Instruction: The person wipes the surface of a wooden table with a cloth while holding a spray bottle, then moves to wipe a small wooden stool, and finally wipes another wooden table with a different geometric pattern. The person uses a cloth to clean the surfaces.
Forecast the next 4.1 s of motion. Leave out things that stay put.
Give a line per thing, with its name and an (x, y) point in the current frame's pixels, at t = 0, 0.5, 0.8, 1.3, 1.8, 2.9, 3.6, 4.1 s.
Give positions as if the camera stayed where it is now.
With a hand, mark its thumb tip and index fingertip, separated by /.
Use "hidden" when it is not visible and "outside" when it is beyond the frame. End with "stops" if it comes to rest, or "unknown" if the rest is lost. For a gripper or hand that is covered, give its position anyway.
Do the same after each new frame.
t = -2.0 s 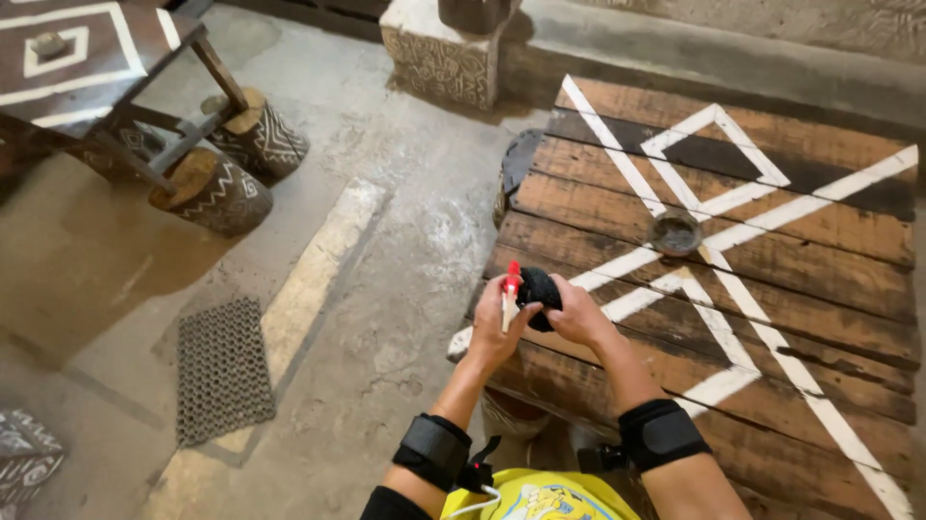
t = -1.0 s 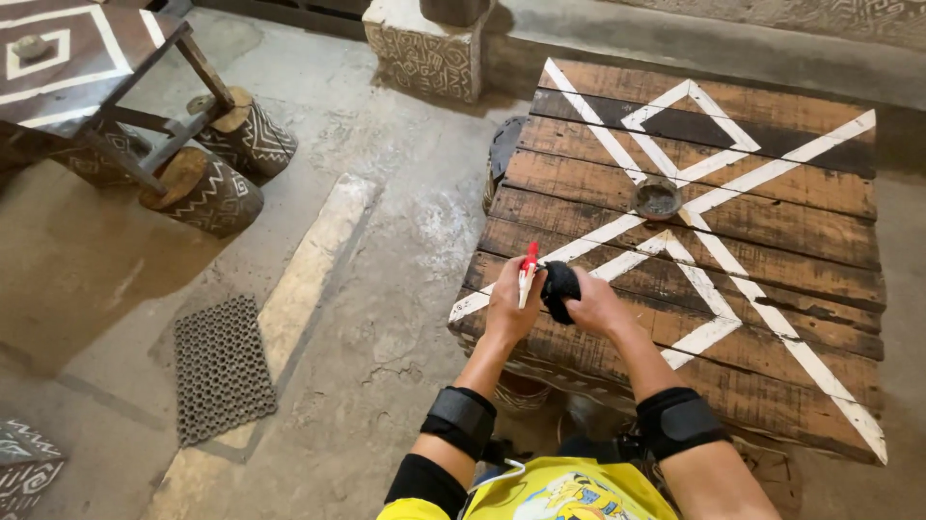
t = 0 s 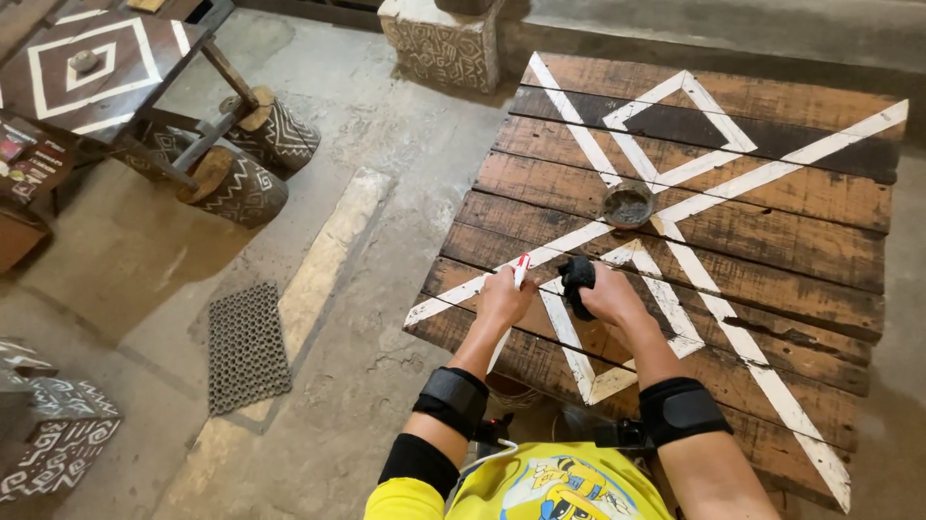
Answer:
white spray bottle with red nozzle: (511, 300) (508, 310) (511, 289) (505, 258) (472, 217) (468, 216) (513, 221) (507, 227)
black cloth: (577, 283) (573, 280) (575, 269) (584, 239) (570, 230) (492, 195) (557, 213) (576, 233)
left hand: (535, 280)/(517, 280) (533, 283)/(521, 283) (531, 267)/(524, 258) (518, 235)/(511, 228) (481, 196)/(473, 189) (476, 201)/(471, 189) (524, 200)/(515, 195) (517, 205)/(511, 199)
right hand: (580, 289)/(588, 270) (575, 286)/(584, 268) (578, 281)/(588, 259) (584, 261)/(604, 219) (544, 246)/(584, 216) (481, 229)/(477, 184) (543, 236)/(568, 199) (558, 258)/(584, 222)

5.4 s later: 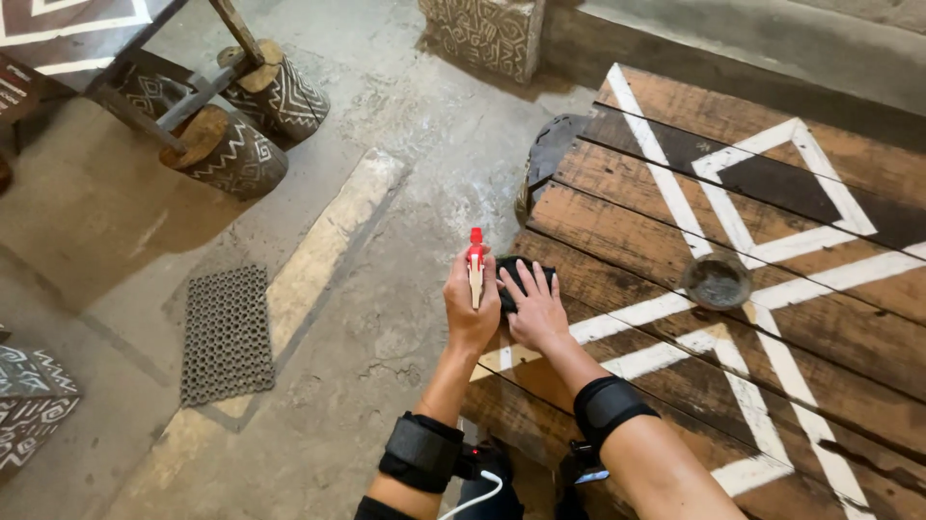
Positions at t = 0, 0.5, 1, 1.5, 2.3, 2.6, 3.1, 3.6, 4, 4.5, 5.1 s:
white spray bottle with red nozzle: (476, 280) (554, 313) (554, 323) (461, 317) (511, 344) (552, 375) (491, 398) (433, 418) (434, 436) (476, 430) (480, 447)
black cloth: (524, 282) (617, 293) (645, 317) (534, 289) (570, 316) (640, 337) (589, 334) (509, 317) (477, 375) (525, 332) (523, 400)
left hand: (491, 257)/(485, 247) (572, 293)/(566, 279) (570, 300)/(565, 289) (473, 294)/(469, 282) (527, 322)/(521, 307) (568, 352)/(565, 340) (498, 372)/(492, 357) (435, 391)/(430, 378) (431, 412)/(423, 398) (476, 403)/(470, 389) (474, 419)/(470, 407)
right hand: (510, 312)/(503, 268) (610, 324)/(618, 277) (624, 343)/(658, 309) (509, 318)/(536, 274) (556, 349)/(561, 304) (626, 368)/(636, 322) (569, 369)/(573, 323) (505, 354)/(490, 315) (501, 416)/(465, 399) (537, 367)/(516, 333) (546, 429)/(510, 412)

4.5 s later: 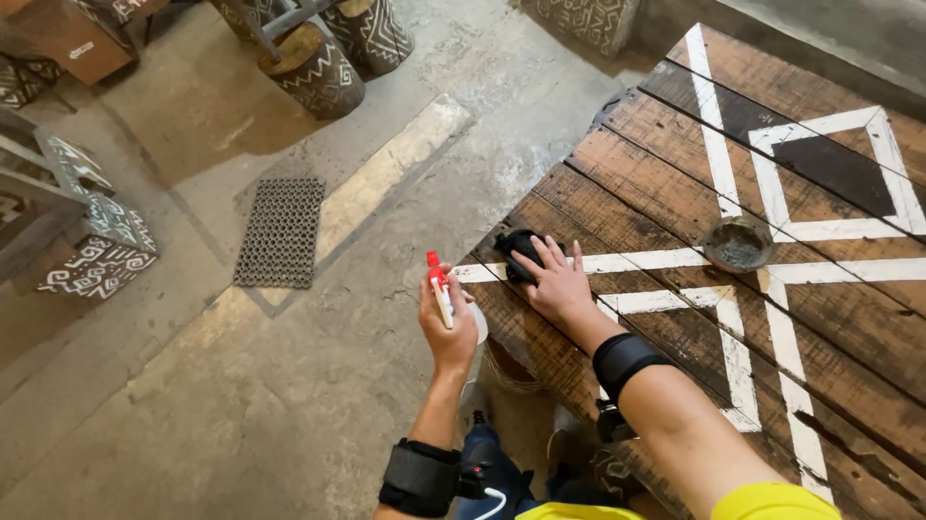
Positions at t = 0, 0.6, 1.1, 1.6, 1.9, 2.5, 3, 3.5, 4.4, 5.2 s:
white spray bottle with red nozzle: (449, 302) (449, 318) (430, 334) (448, 307) (465, 312) (490, 330) (497, 329) (498, 352) (543, 347) (536, 368)
black cloth: (522, 253) (506, 312) (475, 287) (536, 263) (551, 259) (538, 322) (572, 266) (534, 327) (591, 284) (567, 365)
left hand: (453, 277)/(451, 267) (449, 291)/(448, 283) (432, 310)/(430, 301) (457, 284)/(454, 271) (473, 290)/(471, 277) (498, 305)/(494, 293) (507, 306)/(503, 292) (506, 328)/(501, 313) (553, 324)/(544, 308) (545, 346)/(536, 329)
right hand: (526, 287)/(514, 252) (521, 343)/(491, 319) (471, 322)/(454, 291) (536, 297)/(518, 260) (540, 295)/(533, 255) (549, 354)/(521, 331) (565, 299)/(555, 260) (539, 365)/(511, 337) (575, 342)/(558, 305) (569, 406)/(546, 382)

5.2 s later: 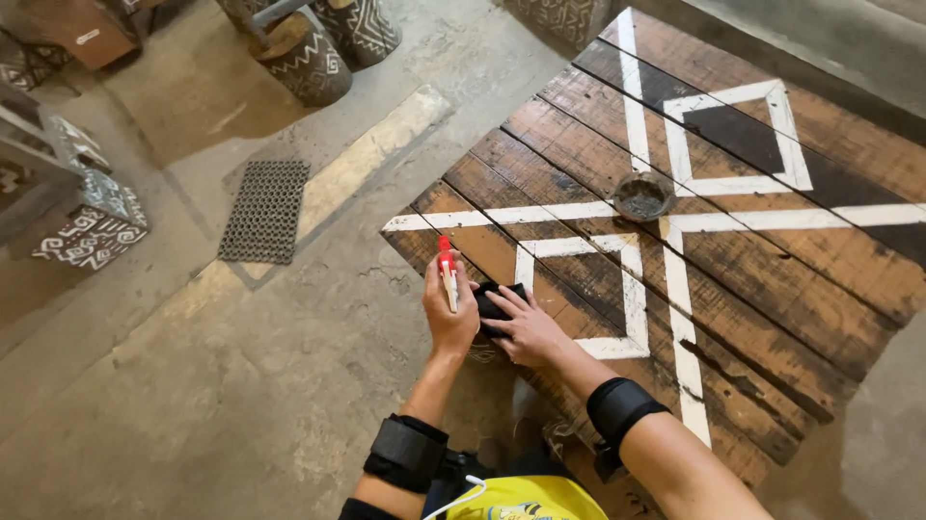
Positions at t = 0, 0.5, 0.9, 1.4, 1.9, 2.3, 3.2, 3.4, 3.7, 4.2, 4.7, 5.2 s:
white spray bottle with red nozzle: (451, 286) (443, 339) (427, 349) (459, 342) (501, 326) (520, 298) (542, 275) (553, 288) (586, 359) (638, 465) (665, 495) (684, 511)
black cloth: (499, 306) (552, 289) (498, 326) (528, 287) (548, 286) (550, 256) (596, 238) (602, 256) (664, 251) (734, 298) (770, 338) (767, 354)
left hand: (460, 265)/(455, 252) (454, 320)/(450, 303) (436, 329)/(436, 314) (470, 319)/(467, 304) (509, 302)/(506, 291) (529, 275)/(522, 263) (550, 253)/(538, 242) (565, 268)/(558, 258) (613, 335)/(602, 332) (678, 435)/(641, 438) (714, 475)/(661, 462) (743, 511)/(695, 491)
right hand: (498, 343)/(480, 322) (538, 322)/(540, 285) (492, 362)/(479, 330) (510, 324)/(501, 290) (539, 320)/(532, 288) (536, 290)/(536, 253) (586, 271)/(586, 234) (607, 285)/(593, 258) (659, 288)/(652, 259) (734, 322)/(728, 294) (770, 364)/(762, 335) (769, 374)/(753, 352)

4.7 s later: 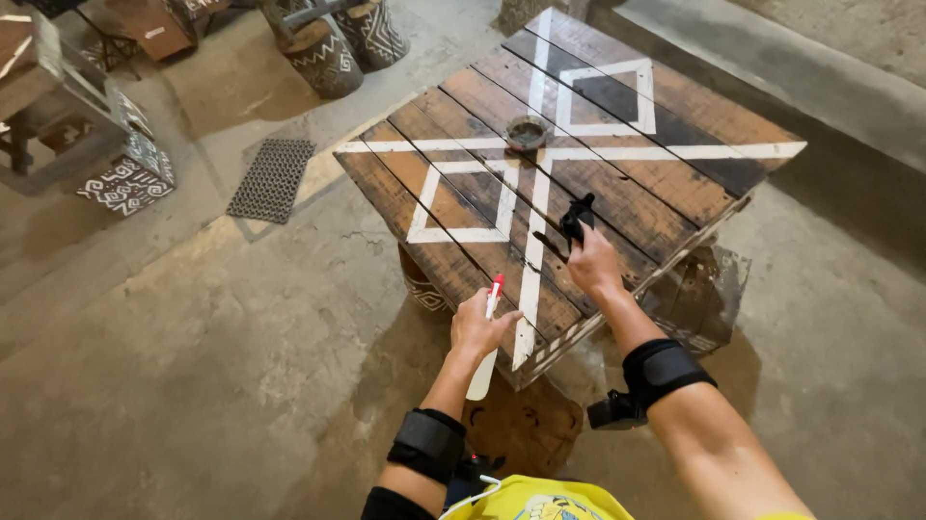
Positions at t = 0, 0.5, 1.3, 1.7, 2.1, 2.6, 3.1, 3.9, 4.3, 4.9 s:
white spray bottle with red nozzle: (488, 329) (494, 335) (393, 237) (352, 232) (352, 227) (384, 213) (412, 204) (425, 204) (416, 217) (405, 214)
black cloth: (577, 220) (571, 228) (452, 240) (426, 217) (410, 228) (453, 209) (477, 184) (533, 178) (479, 205) (475, 212)
left hand: (522, 313)/(490, 308) (533, 332)/(507, 324) (403, 210)/(399, 213) (360, 210)/(357, 212) (356, 205)/(358, 210) (388, 189)/(389, 192) (419, 182)/(417, 182) (434, 181)/(432, 185) (425, 193)/(422, 195) (413, 192)/(409, 191)
right hand: (574, 236)/(576, 220) (568, 240)/(566, 231) (443, 270)/(437, 241) (418, 243)/(413, 215) (414, 265)/(391, 246) (450, 240)/(435, 212) (469, 214)/(461, 184) (527, 206)/(522, 177) (478, 234)/(465, 209) (494, 194)/(521, 186)

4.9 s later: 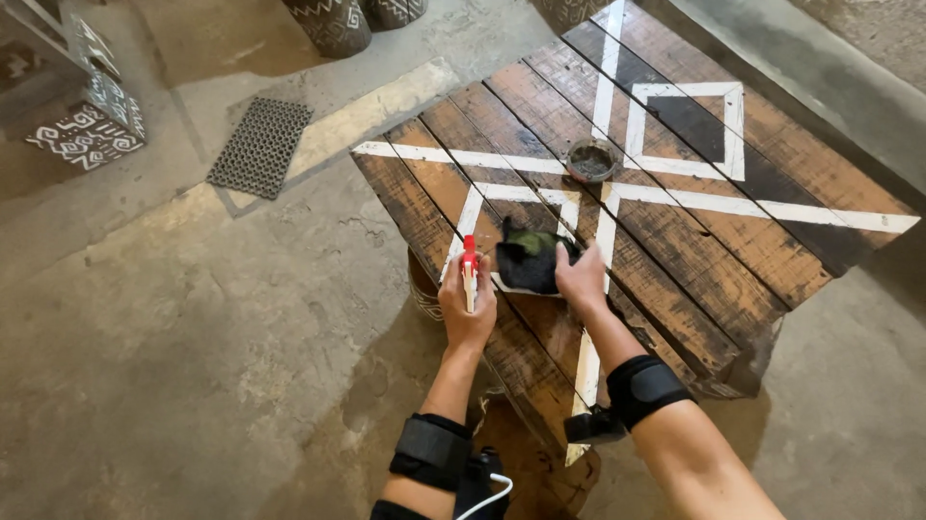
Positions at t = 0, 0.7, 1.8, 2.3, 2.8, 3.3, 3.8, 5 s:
white spray bottle with red nozzle: (470, 286) (427, 296) (524, 292) (539, 267) (556, 298) (497, 333) (465, 357) (535, 357)
black cloth: (532, 260) (529, 245) (554, 275) (570, 232) (611, 251) (526, 285) (510, 324) (634, 292)
left hand: (484, 259)/(477, 255) (432, 269)/(433, 267) (535, 263)/(530, 260) (560, 245)/(556, 241) (572, 271)/(564, 268) (511, 305)/(499, 299) (476, 332)/(468, 327) (546, 328)/(540, 323)
right hand: (560, 244)/(591, 236) (508, 268)/(520, 232) (568, 309)/(548, 271) (575, 268)/(568, 227) (591, 288)/(607, 247) (521, 330)/(503, 288) (516, 369)/(488, 336) (624, 323)/(626, 288)

